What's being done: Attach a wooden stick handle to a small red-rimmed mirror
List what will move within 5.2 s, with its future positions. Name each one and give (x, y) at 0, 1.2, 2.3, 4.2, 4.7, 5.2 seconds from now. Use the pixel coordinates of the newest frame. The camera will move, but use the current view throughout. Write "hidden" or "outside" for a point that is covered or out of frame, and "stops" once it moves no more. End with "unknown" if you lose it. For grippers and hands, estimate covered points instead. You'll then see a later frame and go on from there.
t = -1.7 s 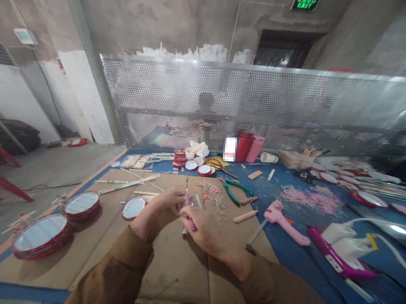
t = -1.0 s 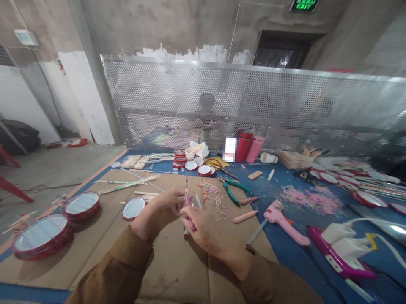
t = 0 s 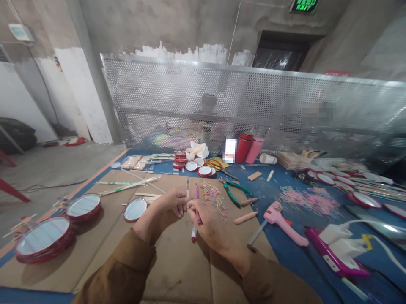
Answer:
pink pen: (197, 207) hidden (236, 156) (210, 204) (206, 204) (204, 204)

